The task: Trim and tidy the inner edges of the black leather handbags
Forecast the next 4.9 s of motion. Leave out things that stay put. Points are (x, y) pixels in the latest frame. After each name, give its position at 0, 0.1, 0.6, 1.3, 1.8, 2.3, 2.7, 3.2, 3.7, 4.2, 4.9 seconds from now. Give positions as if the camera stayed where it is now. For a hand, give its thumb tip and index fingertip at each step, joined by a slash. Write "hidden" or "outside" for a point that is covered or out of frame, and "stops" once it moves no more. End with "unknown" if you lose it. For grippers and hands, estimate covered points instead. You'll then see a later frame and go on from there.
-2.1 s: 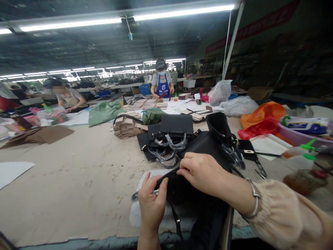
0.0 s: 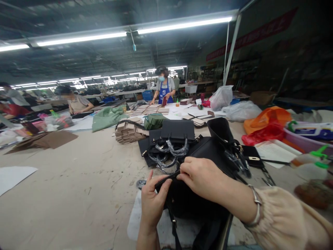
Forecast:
black leather handbag: (191, 208) (192, 208) (190, 208) (194, 209) (192, 208) (194, 209) (193, 209) (199, 208) (200, 206) (200, 204) (206, 210)
left hand: (169, 181)/(170, 178) (169, 181)/(170, 178) (169, 180)/(170, 177) (170, 179)/(172, 180) (170, 179)/(173, 179) (170, 180)/(173, 181) (171, 180)/(174, 181) (170, 179)/(173, 181) (172, 180)/(173, 181) (171, 180)/(173, 181) (180, 184)/(181, 179)
right hand: (180, 174)/(186, 177) (181, 174)/(186, 177) (180, 172)/(185, 175) (178, 175)/(188, 177) (179, 172)/(186, 175) (180, 176)/(185, 176) (181, 173)/(184, 173) (193, 175)/(197, 176) (193, 168)/(200, 173) (192, 167)/(200, 171) (195, 169)/(199, 172)

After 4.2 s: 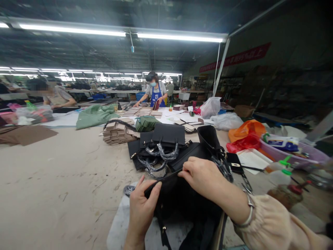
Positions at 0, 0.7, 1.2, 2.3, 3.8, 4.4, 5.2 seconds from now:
black leather handbag: (186, 208) (192, 214) (192, 211) (193, 215) (197, 215) (198, 215) (200, 216)
left hand: (160, 184)/(161, 186) (168, 188)/(169, 183) (169, 189)/(167, 191) (176, 182)/(176, 176) (183, 179)/(181, 186) (186, 179)/(182, 187) (188, 176)/(185, 182)
right hand: (181, 171)/(188, 175) (184, 174)/(187, 177) (193, 175)/(195, 177) (193, 177)/(195, 179) (203, 178)/(203, 179) (202, 174)/(202, 175) (208, 177)/(205, 176)

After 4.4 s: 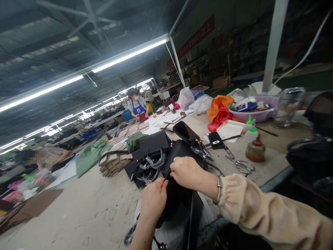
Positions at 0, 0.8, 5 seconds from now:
black leather handbag: (179, 205) (180, 205) (151, 236)
left hand: (165, 181)/(165, 188) (167, 178)/(167, 183) outside
right hand: (172, 173)/(176, 172) (177, 173)/(176, 172) (173, 206)/(159, 185)

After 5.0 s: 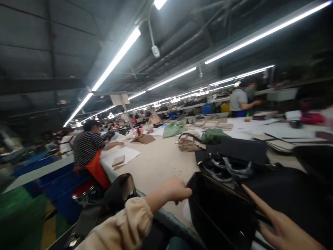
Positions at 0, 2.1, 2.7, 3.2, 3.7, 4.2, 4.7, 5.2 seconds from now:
left hand: (187, 192)/(182, 202) (229, 194)/(221, 194) (226, 188)/(221, 192) (226, 187)/(220, 192) (225, 187)/(220, 192) (225, 187)/(220, 191) (224, 187)/(219, 191) (218, 182)/(214, 187)
right hand: (254, 219)/(245, 187) (239, 201)/(233, 193) (240, 197)/(232, 190) (240, 194)/(233, 193) (241, 200)/(233, 188) (234, 194)/(229, 190) (235, 192)/(231, 191) (235, 191)/(232, 192)

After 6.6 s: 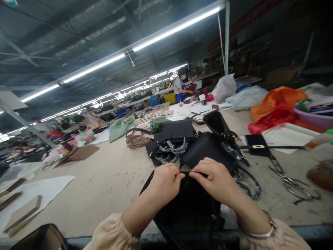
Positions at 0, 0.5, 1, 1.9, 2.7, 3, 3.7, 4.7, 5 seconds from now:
black leather handbag: (185, 208) (189, 209) (182, 201) (183, 200) (183, 204) (181, 206) (177, 206) (178, 215) (177, 219)
left hand: (182, 174)/(177, 182) (185, 174)/(182, 182) (171, 173)/(169, 179) (170, 169)/(166, 176) (170, 170)/(167, 177) (171, 170)/(168, 177) (166, 174)/(165, 180) (165, 178)/(164, 185) (166, 183)/(162, 189)
right hand: (190, 173)/(193, 179) (190, 175)/(190, 177) (190, 171)/(192, 176) (190, 173)/(191, 174) (187, 171)/(188, 176) (182, 173)/(180, 170) (179, 172)/(180, 178) (174, 178)/(174, 182) (174, 179)/(177, 186)

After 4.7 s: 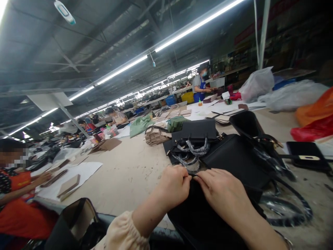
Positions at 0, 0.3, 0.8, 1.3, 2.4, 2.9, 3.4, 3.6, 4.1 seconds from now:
black leather handbag: (204, 217) (203, 221) (203, 220) (202, 217) (202, 229) outside outside outside outside
left hand: (189, 177)/(188, 184) (190, 182)/(186, 187) (185, 180)/(185, 184) (183, 176)/(182, 182) (183, 174)/(183, 179) (183, 207)/(184, 213) (196, 234)/(202, 203) (196, 226)/(203, 213) (198, 220)/(192, 215)
right hand: (199, 178)/(199, 182) (199, 179)/(202, 187) (199, 178)/(200, 185) (198, 178)/(200, 185) (196, 181)/(200, 186) (197, 210)/(203, 217) (232, 233)/(243, 249) (230, 223)/(240, 238) (223, 219)/(229, 232)

